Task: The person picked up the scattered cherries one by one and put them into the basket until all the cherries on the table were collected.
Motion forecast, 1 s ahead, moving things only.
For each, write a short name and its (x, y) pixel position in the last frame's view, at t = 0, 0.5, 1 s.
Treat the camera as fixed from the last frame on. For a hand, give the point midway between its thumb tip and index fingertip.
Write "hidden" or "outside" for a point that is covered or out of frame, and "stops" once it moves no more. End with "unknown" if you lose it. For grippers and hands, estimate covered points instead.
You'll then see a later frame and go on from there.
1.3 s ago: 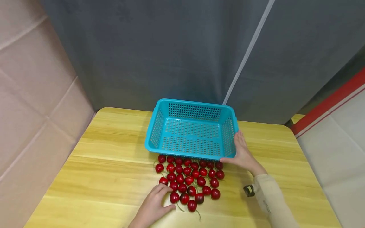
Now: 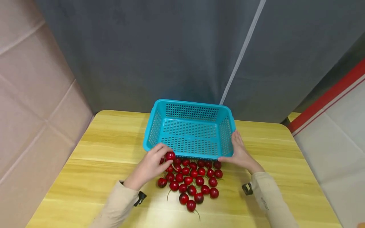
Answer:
red cherry: (170, 156) (178, 132) (183, 126)
left hand: (172, 158) (180, 134) (186, 128)

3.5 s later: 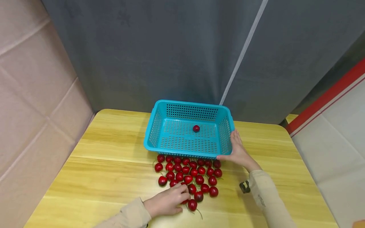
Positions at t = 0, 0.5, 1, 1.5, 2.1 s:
red cherry: (185, 199) (185, 200) (186, 200) (186, 165) (188, 131)
left hand: (186, 207) (186, 206) (188, 204) (187, 168) (190, 134)

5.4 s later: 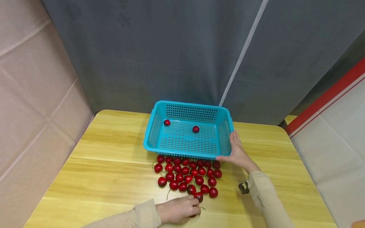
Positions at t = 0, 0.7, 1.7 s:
red cherry: (193, 211) hidden (186, 122)
left hand: (197, 219) (203, 200) (190, 125)

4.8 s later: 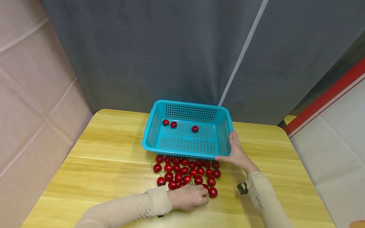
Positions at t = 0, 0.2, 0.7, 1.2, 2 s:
dark red cherry: (198, 198) (198, 198) hidden hidden (194, 135)
left hand: (204, 206) (203, 206) (205, 211) (211, 201) (197, 140)

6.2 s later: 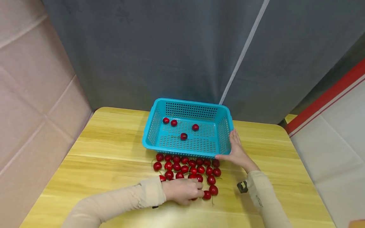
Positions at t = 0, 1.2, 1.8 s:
red cherry: hidden (198, 163) (191, 129)
left hand: (196, 201) (201, 165) (193, 131)

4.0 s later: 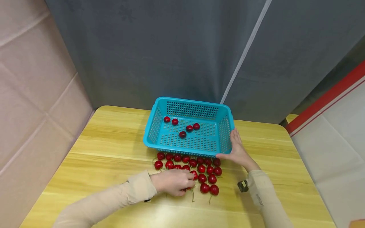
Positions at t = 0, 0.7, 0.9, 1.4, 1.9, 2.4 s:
red cherry: hidden (181, 191) (181, 192) (184, 194) (193, 167) (185, 128)
left hand: (187, 192) (184, 194) (184, 194) (186, 195) (194, 169) (187, 132)

